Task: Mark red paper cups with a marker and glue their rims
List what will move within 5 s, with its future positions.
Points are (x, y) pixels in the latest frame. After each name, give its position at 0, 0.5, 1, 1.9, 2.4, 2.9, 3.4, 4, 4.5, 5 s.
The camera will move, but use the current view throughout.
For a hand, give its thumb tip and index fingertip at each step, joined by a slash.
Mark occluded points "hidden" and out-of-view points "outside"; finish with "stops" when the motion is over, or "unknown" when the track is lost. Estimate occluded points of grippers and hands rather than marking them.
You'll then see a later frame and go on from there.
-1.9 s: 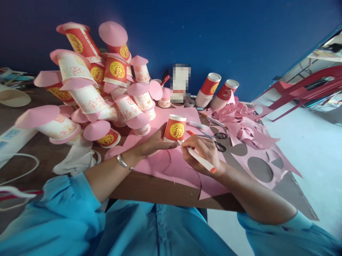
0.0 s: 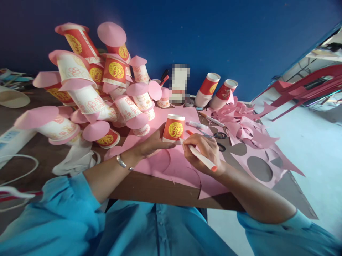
white marker with red end: (200, 156) (200, 157) (200, 157) (205, 148) (199, 154) (201, 160) (200, 158) (200, 160) (203, 160) (200, 157)
right hand: (187, 142)/(184, 147) (188, 142)/(184, 147) (187, 143)/(184, 149) (189, 138)/(189, 137) (183, 146)/(182, 144) (185, 146)/(183, 149) (185, 145)/(182, 148) (185, 146)/(183, 151) (185, 144)/(183, 149) (185, 144)/(182, 148)

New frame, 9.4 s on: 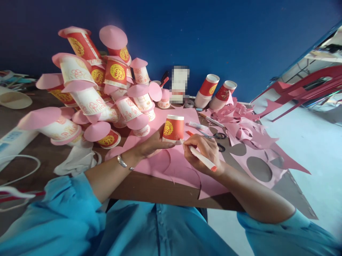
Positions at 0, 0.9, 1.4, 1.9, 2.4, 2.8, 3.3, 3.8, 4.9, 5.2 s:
white marker with red end: (200, 156) (205, 151) (199, 154) (204, 162) (204, 160) (202, 159) (201, 161) (204, 161) (201, 157) (202, 157)
right hand: (187, 142)/(185, 148) (189, 140)/(188, 141) (182, 146)/(181, 143) (187, 146)/(184, 151) (187, 144)/(185, 149) (186, 143)/(184, 148) (186, 148)/(184, 152) (188, 145)/(186, 151) stops

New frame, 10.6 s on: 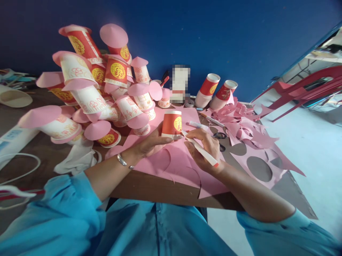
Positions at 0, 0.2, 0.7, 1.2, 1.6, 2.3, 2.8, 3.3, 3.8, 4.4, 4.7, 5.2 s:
white marker with red end: (202, 150) (199, 153) (203, 158) (203, 160) (201, 159) (201, 160) (201, 159) stops
left hand: (174, 141)/(178, 121) (176, 142)/(178, 121) (177, 143)/(179, 124) (176, 143)/(180, 125) (177, 145)/(179, 126) (178, 145)/(180, 128) (179, 145)/(180, 124) stops
right hand: (185, 141)/(184, 139) (183, 144)/(182, 142) (185, 146)/(183, 146) (186, 145)/(183, 149) stops

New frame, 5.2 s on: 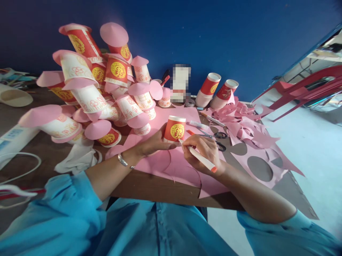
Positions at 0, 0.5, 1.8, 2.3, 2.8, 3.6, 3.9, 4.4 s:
white marker with red end: (200, 157) (200, 157) (201, 157) (201, 156) (201, 157) (200, 158) (205, 147) (196, 135)
left hand: (179, 146)/(181, 123) (179, 146)/(181, 124) (179, 146)/(181, 124) (177, 145)/(181, 125) (179, 145)/(181, 127) (180, 144)/(180, 125) (178, 143)/(180, 126) (171, 139)/(179, 119)
right hand: (185, 144)/(184, 149) (185, 144)/(183, 149) (188, 142)/(185, 147) (189, 142)/(185, 148) (189, 142)/(186, 149) (186, 144)/(183, 150) (191, 140)/(187, 137) (176, 145)/(190, 116)

